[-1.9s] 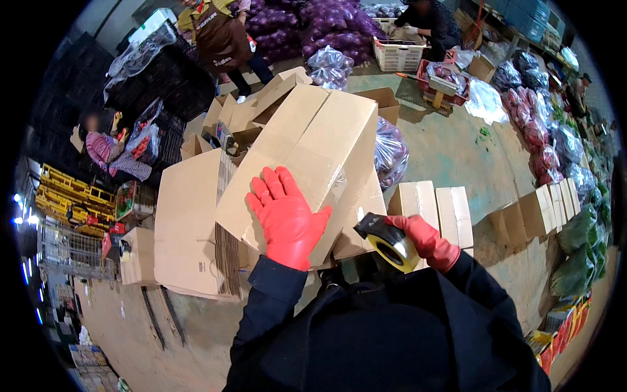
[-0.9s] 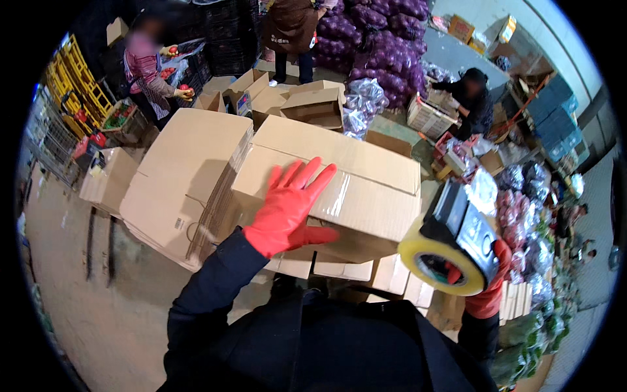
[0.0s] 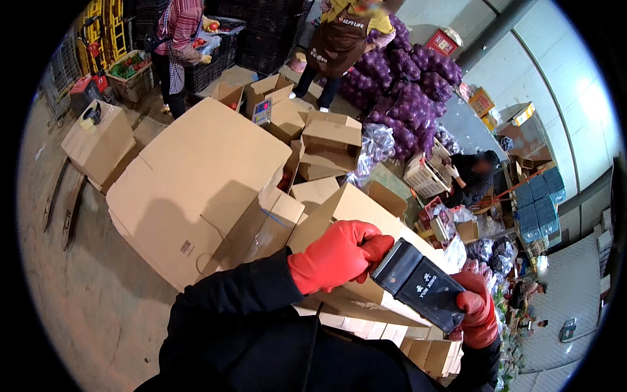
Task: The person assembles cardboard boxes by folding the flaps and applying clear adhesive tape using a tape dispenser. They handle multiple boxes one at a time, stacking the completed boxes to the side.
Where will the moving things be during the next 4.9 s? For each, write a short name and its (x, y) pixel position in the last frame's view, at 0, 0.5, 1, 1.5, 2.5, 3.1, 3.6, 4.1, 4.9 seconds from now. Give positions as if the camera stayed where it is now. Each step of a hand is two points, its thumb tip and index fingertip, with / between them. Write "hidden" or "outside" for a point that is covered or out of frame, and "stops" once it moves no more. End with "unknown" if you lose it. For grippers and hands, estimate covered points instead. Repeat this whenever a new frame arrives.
brown cardboard box with taped seam: (358, 240) (358, 240) (358, 240) (346, 251) (357, 241) (420, 261) (427, 272) (411, 278) (424, 276)
black tape dispenser with yellowish tape roll: (419, 284) (421, 262) (438, 269) (429, 262) (424, 263) (469, 311) (418, 306) (397, 312) (389, 326)
left hand: (390, 241)/(384, 260) (336, 196)/(335, 206) (290, 180)/(288, 197) (306, 218)/(309, 232) (353, 261)/(345, 189) (353, 275)/(365, 219) (335, 268)/(354, 210) (319, 254)/(346, 203) (335, 247)/(349, 210)
right hand: (464, 299)/(438, 288) (460, 258)/(445, 262) (465, 250)/(458, 257) (458, 246)/(455, 250) (446, 241)/(443, 256) (487, 303)/(483, 303) (433, 302)/(429, 305) (398, 311)/(398, 317) (415, 298)/(432, 268)

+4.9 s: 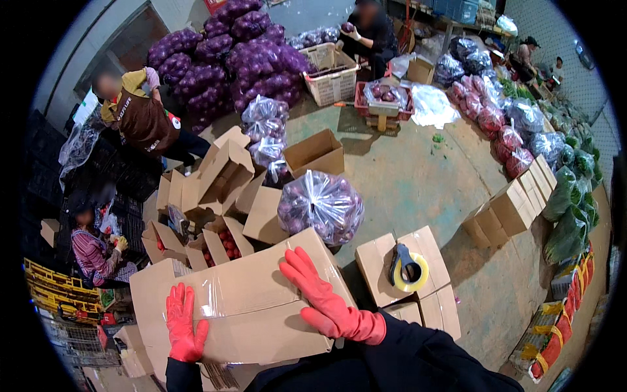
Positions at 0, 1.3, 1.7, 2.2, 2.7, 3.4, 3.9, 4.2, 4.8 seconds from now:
brown cardboard box with taped seam: (260, 304) (261, 301) (259, 299) (253, 296) (257, 284) (267, 291) (279, 286) (314, 266) (182, 128)
left hand: (206, 324)/(188, 290) (197, 312)/(175, 287) (197, 310)/(177, 285) (246, 311)/(219, 274) (192, 297)/(166, 275) (166, 308)/(176, 298) (185, 302)/(179, 293) (256, 323)/(247, 312) (169, 283)/(163, 271)
right hand: (301, 314)/(288, 265) (308, 274)/(308, 233) (253, 327)/(233, 291) (252, 322)/(234, 285) (258, 319)/(239, 282) (279, 268)/(270, 237) (319, 268)/(315, 246) (355, 299)/(350, 286) (241, 256)/(242, 233)

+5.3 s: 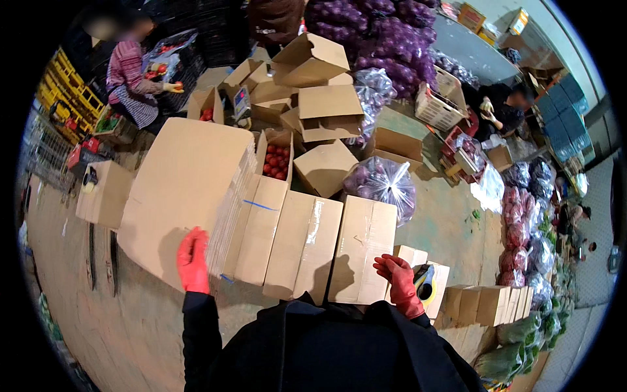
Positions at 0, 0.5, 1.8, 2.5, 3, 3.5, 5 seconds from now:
brown fold-up cardboard box with barcode: (184, 196) (174, 206) (346, 181) (429, 254) (415, 237) (414, 282) (366, 248)
left hand: (201, 242)/(197, 232) (175, 271)/(168, 276) (279, 267)/(266, 227) (416, 266)/(444, 220) (418, 326)/(394, 311) outside (329, 220)/(305, 216)
right hand: (388, 259)/(383, 256) (305, 219)/(298, 227) (376, 213)/(380, 214) (451, 257)/(441, 231) (461, 223)/(477, 185) (456, 163)/(463, 112) (406, 268)/(420, 269)

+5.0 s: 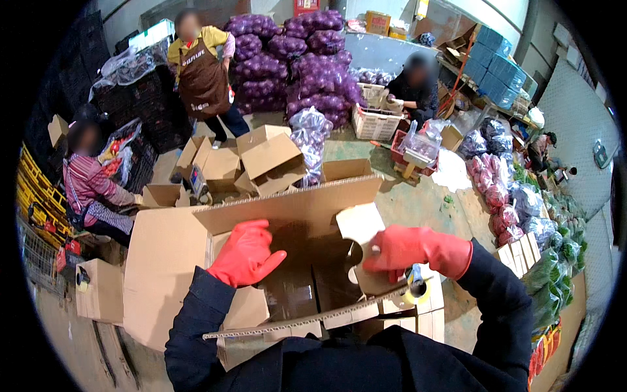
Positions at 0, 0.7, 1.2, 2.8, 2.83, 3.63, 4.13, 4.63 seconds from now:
brown fold-up cardboard box with barcode: (299, 260) (299, 253) (294, 258) (311, 259) (313, 260) (334, 259) (328, 265) (331, 256)
left hand: (283, 254)/(263, 258) (229, 305)/(232, 280) (229, 276)/(223, 248) (309, 266)/(310, 220) (309, 265)/(309, 219) (326, 265)/(300, 229) (323, 277)/(295, 233) (319, 293)/(317, 270)
right hand: (365, 270)/(383, 267) (369, 252)/(375, 245) (382, 245)/(380, 219) (328, 324)/(332, 336) (323, 317)/(323, 330) (371, 257)/(370, 266) (430, 227)/(416, 243) (394, 291)/(408, 297)

